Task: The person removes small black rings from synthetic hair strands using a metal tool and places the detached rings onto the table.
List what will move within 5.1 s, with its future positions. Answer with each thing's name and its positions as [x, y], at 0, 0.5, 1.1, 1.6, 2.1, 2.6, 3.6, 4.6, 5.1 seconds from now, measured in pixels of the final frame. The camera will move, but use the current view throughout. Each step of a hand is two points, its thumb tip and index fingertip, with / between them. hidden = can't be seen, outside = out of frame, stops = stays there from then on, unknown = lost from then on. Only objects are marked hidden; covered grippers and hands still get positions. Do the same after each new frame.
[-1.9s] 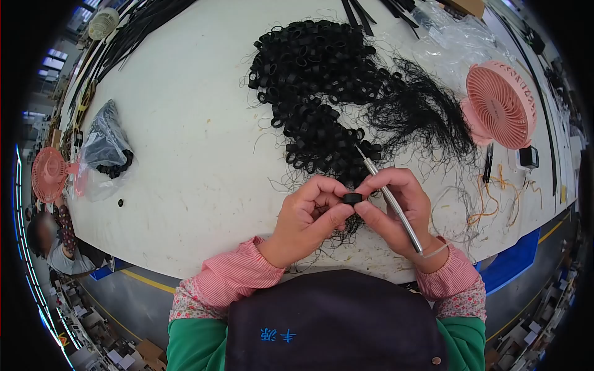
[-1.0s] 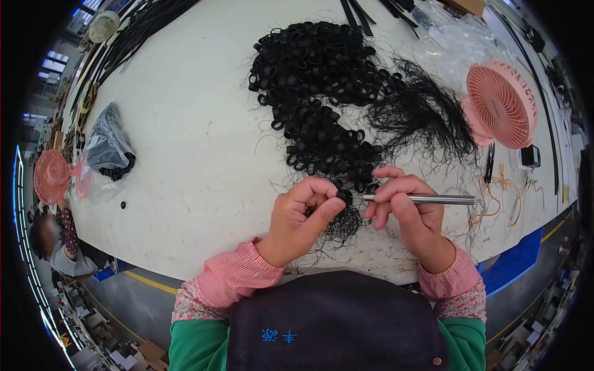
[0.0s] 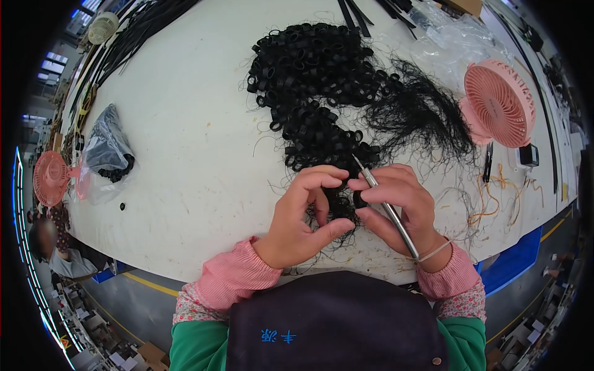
silver metal craft knife: [386, 206] [384, 209] [412, 201] [420, 197] [424, 193] [424, 193] [404, 203] [396, 200] [387, 211]
small black ring: [359, 198] [346, 204] [342, 199] [339, 199] [239, 168] stops
small black ring: hidden hidden hidden hidden hidden [348, 197] [370, 194] [365, 195] [358, 199]
left hand: [343, 217]/[338, 183] [340, 208]/[339, 207] [333, 201]/[335, 198] [331, 200]/[329, 199] [245, 172]/[244, 170] [334, 203]/[341, 197] [337, 198]/[338, 172] [326, 184]/[328, 171] [349, 207]/[351, 193]
right hand: [359, 212]/[364, 193] [359, 216]/[360, 199] [395, 203]/[376, 204] [408, 198]/[389, 191] [411, 193]/[391, 186] [405, 193]/[392, 183] [375, 201]/[386, 181] [371, 202]/[376, 187] [365, 204]/[369, 197]

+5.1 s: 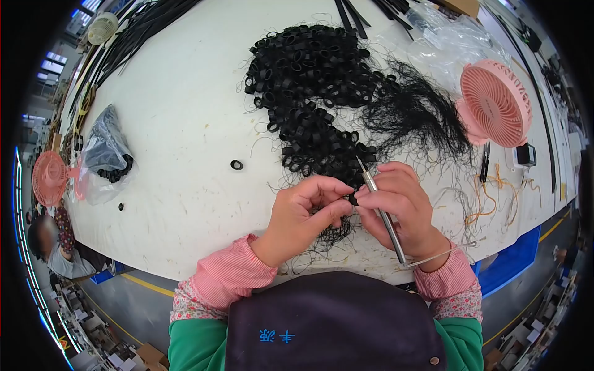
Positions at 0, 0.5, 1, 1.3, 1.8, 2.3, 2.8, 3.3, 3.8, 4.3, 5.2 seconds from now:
silver metal craft knife: [382, 211] [383, 208] [402, 200] [409, 199] [404, 199] [395, 204] [381, 205] [374, 210] [403, 201] [402, 201] [382, 202]
small black ring: [354, 198] [353, 203] [340, 202] [341, 203] [342, 204] [342, 202] [355, 200] [342, 204] [339, 205] [339, 206] [350, 195]
left hand: [345, 207]/[347, 193] [342, 201]/[343, 194] [329, 192]/[331, 186] [330, 193]/[331, 187] [330, 193]/[332, 187] [329, 194]/[331, 187] [342, 206]/[344, 194] [334, 193]/[336, 189] [331, 192]/[332, 187] [331, 193]/[332, 188] [345, 207]/[347, 202]
right hand: [361, 203]/[364, 197] [360, 208]/[365, 198] [381, 202]/[374, 192] [393, 202]/[374, 202] [386, 201]/[369, 202] [363, 210]/[365, 195] [366, 202]/[363, 191] [359, 210]/[355, 200] [381, 205]/[367, 205] [381, 203]/[366, 203] [359, 199]/[366, 189]

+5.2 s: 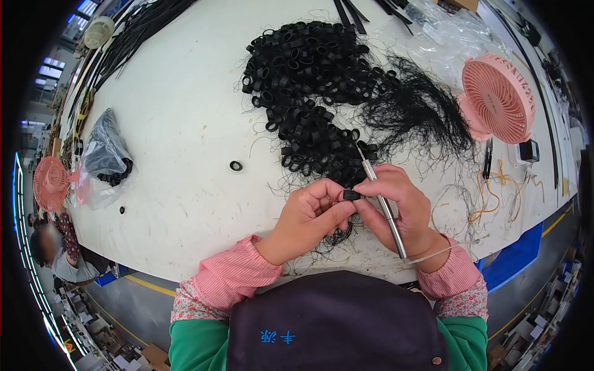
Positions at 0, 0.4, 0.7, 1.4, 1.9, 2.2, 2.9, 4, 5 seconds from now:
silver metal craft knife: [383, 202] [389, 198] [388, 197] [408, 188] [416, 190] [421, 190] [381, 200] [417, 195] [423, 187]
left hand: [346, 208]/[348, 202] [347, 209]/[349, 204] [346, 204]/[345, 195] [341, 198]/[336, 188] [342, 200]/[338, 193] [342, 201]/[338, 192] [334, 208]/[344, 206] [333, 194]/[332, 195] [321, 192]/[313, 186]
right hand: [361, 200]/[367, 190] [360, 206]/[367, 182] [360, 207]/[365, 180] [394, 183]/[382, 170] [399, 190]/[380, 190] [409, 191]/[388, 189] [355, 213]/[359, 187] [399, 199]/[383, 193] [410, 187]/[391, 183]

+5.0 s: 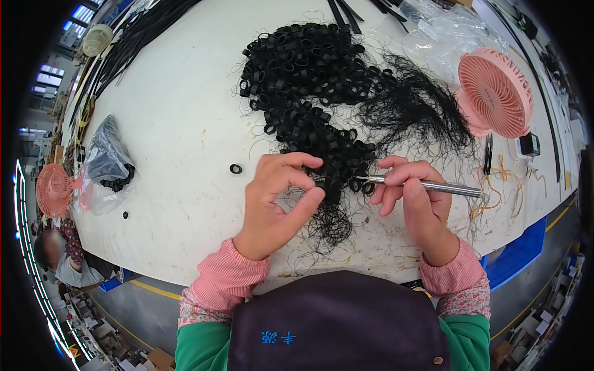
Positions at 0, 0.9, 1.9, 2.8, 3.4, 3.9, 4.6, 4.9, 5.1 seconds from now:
silver metal craft knife: [420, 185] [414, 186] [385, 200] [411, 195] [406, 196] [384, 198] [374, 206] [404, 195] [403, 198]
small black ring: hidden hidden [355, 196] [340, 204] [342, 206] [355, 198] [347, 204] [336, 203] [338, 206]
left hand: [319, 192]/[311, 187] [322, 201]/[334, 187] [343, 215]/[345, 182] [329, 194]/[330, 189] [331, 196]/[332, 191] [335, 198]/[340, 182] [334, 195]/[337, 190] [326, 191]/[327, 185] [328, 195]/[327, 188]
right hand: [407, 185]/[388, 182] [391, 192]/[379, 181] [367, 200]/[367, 191] [396, 200]/[375, 198] [390, 200]/[371, 202] [362, 203]/[361, 186] [357, 210]/[355, 196] [382, 199]/[370, 192] [386, 204]/[368, 201]

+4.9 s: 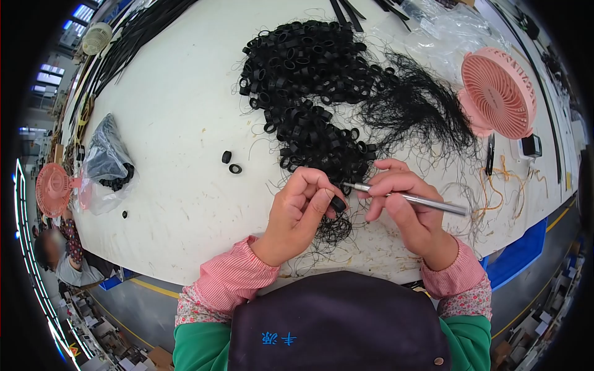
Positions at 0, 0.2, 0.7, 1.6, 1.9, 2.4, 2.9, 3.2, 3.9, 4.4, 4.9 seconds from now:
silver metal craft knife: [407, 197] [406, 199] [405, 197] [405, 184] [398, 193] [385, 196] [415, 192] [414, 192] [380, 198] [385, 201] [409, 194]
small black ring: [338, 204] [340, 207] [339, 208] [369, 185] [362, 192] [349, 200] [342, 195] [344, 196] [352, 205] [358, 209] [342, 192]
left hand: [327, 192]/[328, 185] [329, 196]/[328, 189] [329, 197]/[327, 189] [329, 201]/[336, 200] [335, 212]/[327, 170] [342, 208]/[339, 200] [335, 197]/[333, 194] [336, 199]/[334, 196] [340, 212]/[343, 211] [346, 218]/[358, 203] [335, 198]/[333, 194]
right hand: [384, 201]/[372, 194] [388, 205]/[370, 202] [386, 204]/[369, 201] [372, 196]/[379, 157] [368, 201]/[376, 169] [364, 209]/[361, 180] [401, 194]/[380, 193] [401, 196]/[380, 193] [356, 217]/[358, 184] [362, 215]/[365, 193] [395, 199]/[384, 183]

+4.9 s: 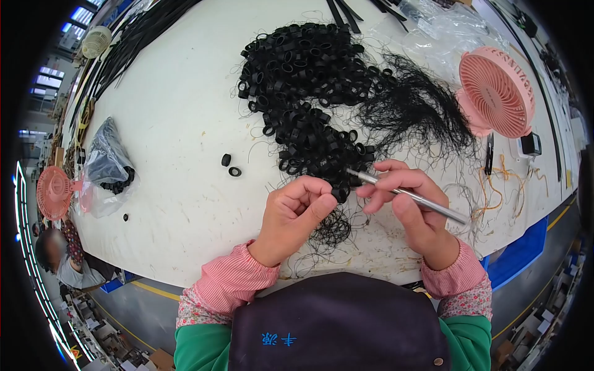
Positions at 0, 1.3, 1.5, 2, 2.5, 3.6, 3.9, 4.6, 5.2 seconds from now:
silver metal craft knife: [407, 195] [417, 186] [415, 187] [395, 192] [381, 200] [379, 205] [376, 207] [409, 195] [404, 194]
small black ring: [340, 194] hidden hidden [264, 165] stops
small black ring: hidden [344, 189] [344, 189] [344, 203] [352, 209] [353, 207] [351, 210] [339, 206] [340, 210]
left hand: [333, 200]/[332, 196] [259, 171]/[265, 164] [312, 191]/[313, 180] [340, 216]/[334, 204] [339, 208]/[342, 204] [338, 210]/[345, 202] [334, 211]/[340, 205] [328, 201]/[328, 194] [332, 203]/[333, 197]
right hand: [392, 200]/[381, 185] [409, 187]/[388, 183] [408, 189]/[387, 185] [375, 204]/[373, 183] [361, 211]/[362, 191] [362, 210]/[361, 196] [359, 214]/[359, 201] [399, 199]/[381, 198] [392, 197]/[377, 200]

